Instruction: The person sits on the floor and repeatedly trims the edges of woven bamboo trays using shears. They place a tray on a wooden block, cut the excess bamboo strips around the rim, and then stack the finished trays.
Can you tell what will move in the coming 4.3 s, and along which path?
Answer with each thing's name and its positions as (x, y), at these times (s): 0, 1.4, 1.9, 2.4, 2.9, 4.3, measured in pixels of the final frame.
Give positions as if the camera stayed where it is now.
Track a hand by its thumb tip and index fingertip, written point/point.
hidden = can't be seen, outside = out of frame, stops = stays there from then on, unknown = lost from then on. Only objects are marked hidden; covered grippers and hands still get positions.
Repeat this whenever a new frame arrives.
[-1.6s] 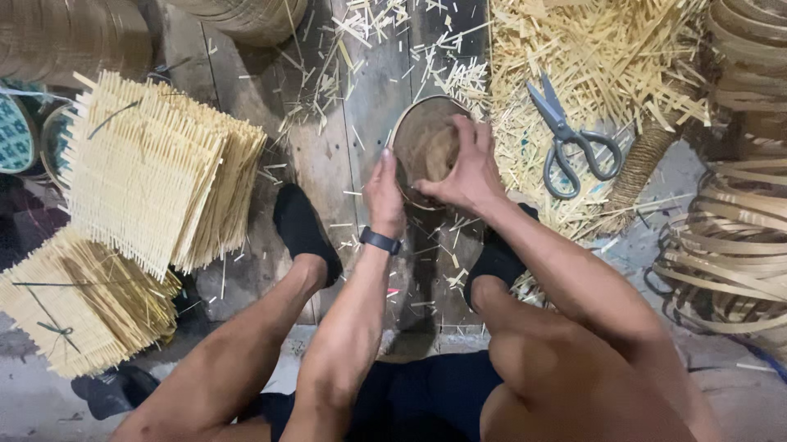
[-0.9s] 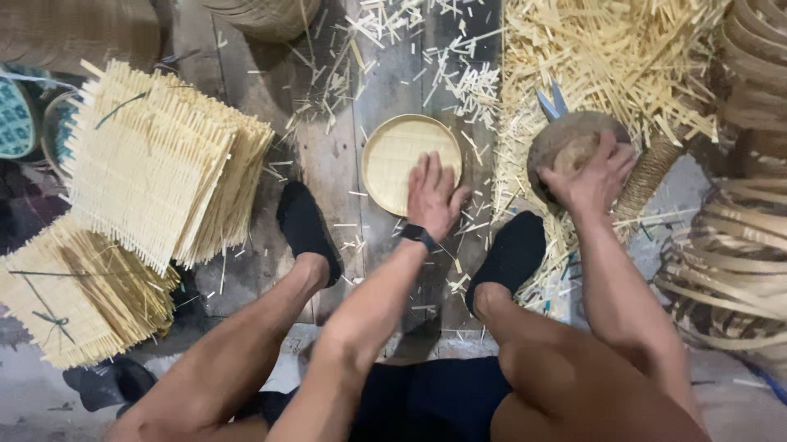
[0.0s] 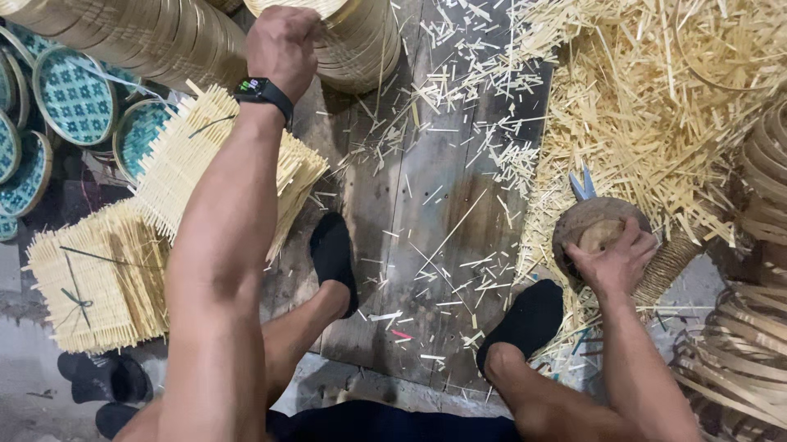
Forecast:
round wooden block: (600, 239) (461, 222) (467, 227) (467, 227) hidden hidden
round woven bamboo tray: (299, 2) hidden hidden hidden hidden (320, 107)
woven bamboo mat (tray base): (203, 166) (203, 166) (209, 163) (325, 175) (475, 221) (469, 255)
left hand: (302, 35)/(316, 24) (375, 189)/(367, 167) (230, 202)/(212, 182) (326, 225)/(325, 227) (429, 218)/(410, 199) (606, 316)/(619, 268)
right hand: (570, 249)/(629, 217) (512, 231)/(509, 227) (524, 244)/(516, 249) (547, 239)/(531, 239) (514, 237)/(522, 226) (666, 352)/(636, 331)

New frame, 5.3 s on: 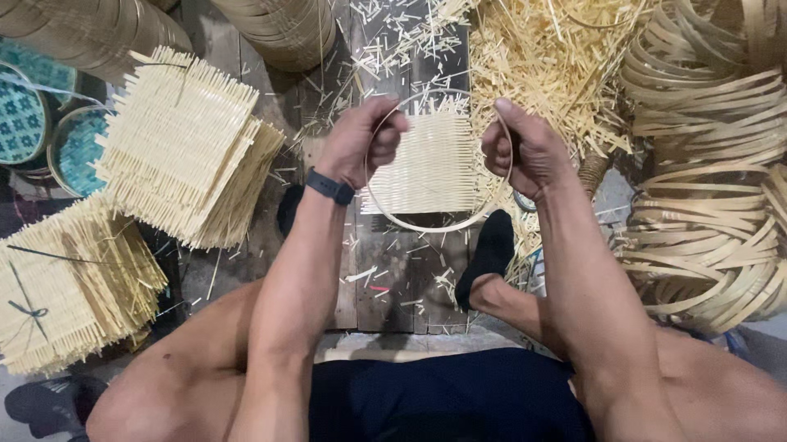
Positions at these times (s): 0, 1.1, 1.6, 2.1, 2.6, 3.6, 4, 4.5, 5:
large metal shears: (523, 157) (523, 157) (523, 157) (523, 157) (523, 157) (523, 157) (519, 167) (519, 185) (500, 184)
woven bamboo mat (tray base): (421, 162) (421, 162) (421, 162) (421, 162) (424, 147) (444, 147) (429, 171) (442, 155) (444, 157)
thin bamboo hoop: (439, 160) (418, 167) (419, 169) (423, 179) (428, 168) (436, 157) (420, 181) (430, 174) (433, 175)
left hand: (387, 101)/(391, 125) (373, 168)/(366, 163) (374, 175)/(368, 170) (381, 182)/(375, 178) (412, 127)/(413, 127) (427, 173)/(427, 154) (418, 202)/(392, 169) (444, 196)/(433, 149) (447, 198)/(421, 152)
right hand: (500, 109)/(495, 144) (461, 161)/(468, 156) (463, 164)/(469, 160) (462, 171)/(470, 164) (407, 206)/(400, 175) (582, 152)/(594, 146) (526, 203)/(545, 177) (502, 197)/(506, 201) (492, 195)/(512, 187)

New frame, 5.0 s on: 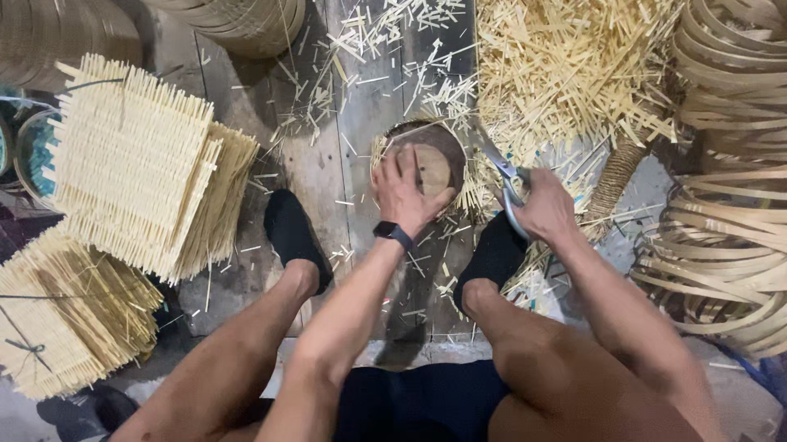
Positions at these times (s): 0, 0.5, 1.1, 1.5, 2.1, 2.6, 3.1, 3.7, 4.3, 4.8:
round wooden block: (424, 167) (427, 172) (421, 175) (421, 172) (422, 174) (418, 174) (419, 174) (420, 177) (430, 183) (437, 198)
large metal shears: (508, 172) (491, 155) (500, 152) (495, 150) (492, 149) (511, 156) (495, 156) (486, 150) (559, 121) (564, 123)
woven bamboo mat (tray base): (425, 169) (427, 174) (421, 174) (422, 172) (422, 174) (418, 174) (419, 174) (421, 175) (431, 182) (439, 197)
thin bamboo hoop: (425, 169) (427, 175) (421, 175) (421, 173) (422, 175) (418, 175) (419, 175) (420, 177) (430, 183) (437, 198)
left hand: (442, 194)/(410, 144) (432, 207)/(429, 143) (439, 202)/(408, 140) (419, 211)/(424, 146) (435, 204)/(410, 144) (433, 200)/(395, 145) (441, 203)/(418, 146) (432, 210)/(432, 149) (431, 179)/(405, 150) (420, 157)/(414, 150)
right hand: (495, 190)/(521, 178) (508, 170)/(531, 155) (500, 169)/(529, 149) (494, 170)/(532, 157) (502, 168)/(527, 158) (508, 179)/(540, 153) (498, 178)/(526, 165) (505, 171)/(522, 165) (548, 143)/(580, 127) (473, 176)/(478, 176)

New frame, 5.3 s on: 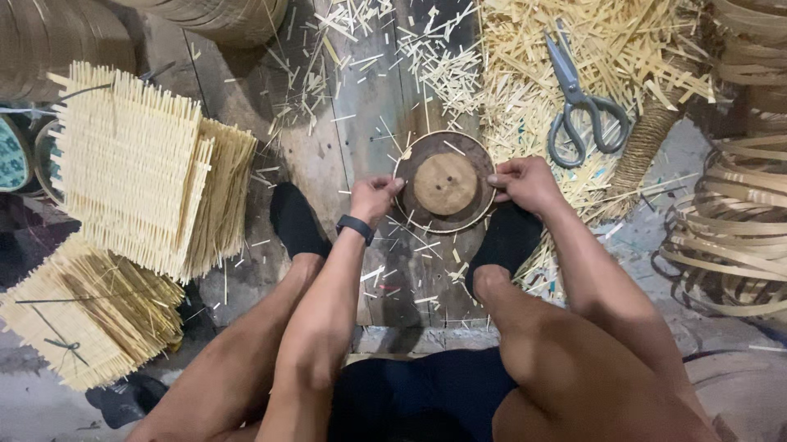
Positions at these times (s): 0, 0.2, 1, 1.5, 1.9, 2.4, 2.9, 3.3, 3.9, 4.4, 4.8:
round wooden block: (445, 182) (447, 177) (443, 157) (473, 180) (575, 145) (571, 148) (568, 144) (569, 146) (411, 143) (417, 141) hidden
woven bamboo mat (tray base): (445, 182) (447, 177) (436, 155) (420, 167) (406, 138) outside outside outside hidden hidden hidden
thin bamboo hoop: (445, 182) (447, 177) (436, 155) (420, 167) (406, 138) outside outside outside hidden hidden hidden
woven bamboo mat (tray base): (125, 168) (125, 168) (125, 168) (125, 168) (125, 168) (125, 168) (125, 168) (125, 168) (125, 168) (96, 161) (409, 150)
left hand: (401, 181)/(398, 184) (401, 177)/(395, 176) (404, 192)/(399, 177) (376, 149)/(381, 150) (384, 191)/(371, 165) (249, 54)/(263, 31) outside outside (344, 138)/(324, 113) (132, 159)/(126, 154) (414, 212)/(421, 195)
right hand: (490, 178)/(492, 177) (492, 175)/(494, 176) (483, 172)/(500, 157) (488, 197)/(494, 138) (542, 162)/(590, 99) (539, 164)/(582, 108) (541, 166)/(582, 109) (542, 160)/(586, 106) (456, 143)/(452, 136) (482, 160)/(478, 166) (477, 141)/(467, 140)

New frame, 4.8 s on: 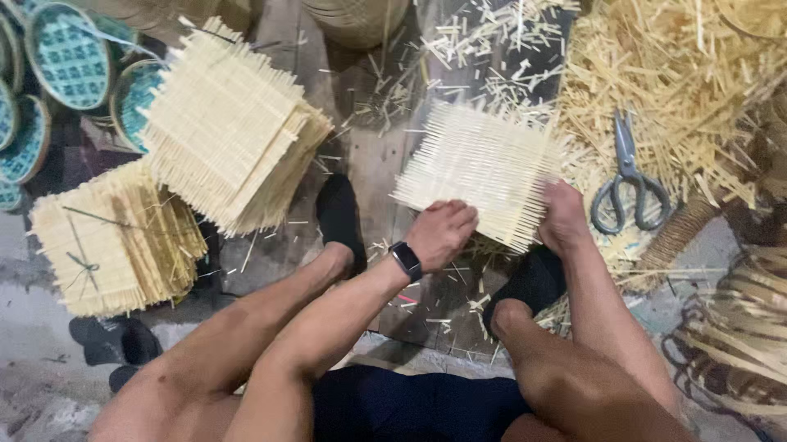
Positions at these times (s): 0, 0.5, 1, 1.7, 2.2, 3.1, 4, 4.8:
thin bamboo hoop: hidden hidden hidden outside (626, 310) (504, 206) (475, 184) (474, 182)
left hand: (463, 229)/(475, 215) (431, 181)/(425, 172) (417, 185)/(395, 161) (376, 148)/(367, 134) (674, 176)/(653, 196) (444, 138)/(451, 159) (424, 169)/(422, 161) (425, 175)/(420, 165)
right hand: (537, 184)/(525, 182) (520, 192)/(531, 179) outside outside (669, 309)/(663, 270) (605, 167)/(581, 188) (531, 184)/(539, 177) (528, 177)/(535, 174)

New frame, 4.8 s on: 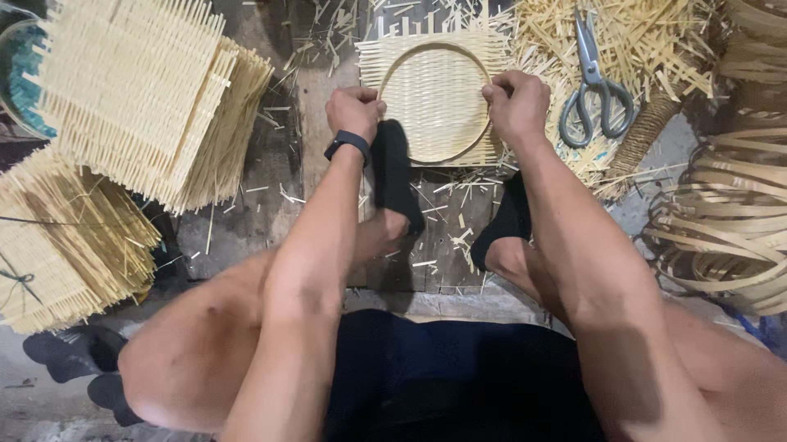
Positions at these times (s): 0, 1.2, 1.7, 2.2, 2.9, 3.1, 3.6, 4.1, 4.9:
round wooden block: hidden hidden hidden (441, 69) (448, 95) (444, 100) (450, 95) (452, 100) (453, 103)
large metal shears: (592, 80) (592, 80) (592, 80) (592, 80) (586, 106) (516, 141) (517, 99) (524, 100) (533, 98)
woven bamboo mat (tray base): (434, 98) (453, 85) (446, 93) (442, 78) (449, 95) (447, 99) (449, 95) (451, 103) (453, 103)
thin bamboo hoop: (434, 103) (448, 88) (446, 93) (442, 78) (449, 95) (447, 99) (450, 95) (451, 103) (453, 103)
left hand: (380, 103)/(373, 93) (437, 35)/(437, 31) (442, 35)/(431, 46) (414, 124)/(436, 99) (456, 136)/(452, 78) (455, 141)/(456, 87) (464, 129)/(441, 71) (460, 138)/(455, 74) (466, 136)/(451, 70)
right hand: (490, 88)/(496, 84) (427, 141)/(424, 93) (468, 24)/(471, 51) (607, 128)/(621, 123) (551, 133)/(559, 140) (494, 133)/(503, 148) (517, 124)/(550, 109) (534, 116)/(552, 117) (523, 119)/(559, 120)

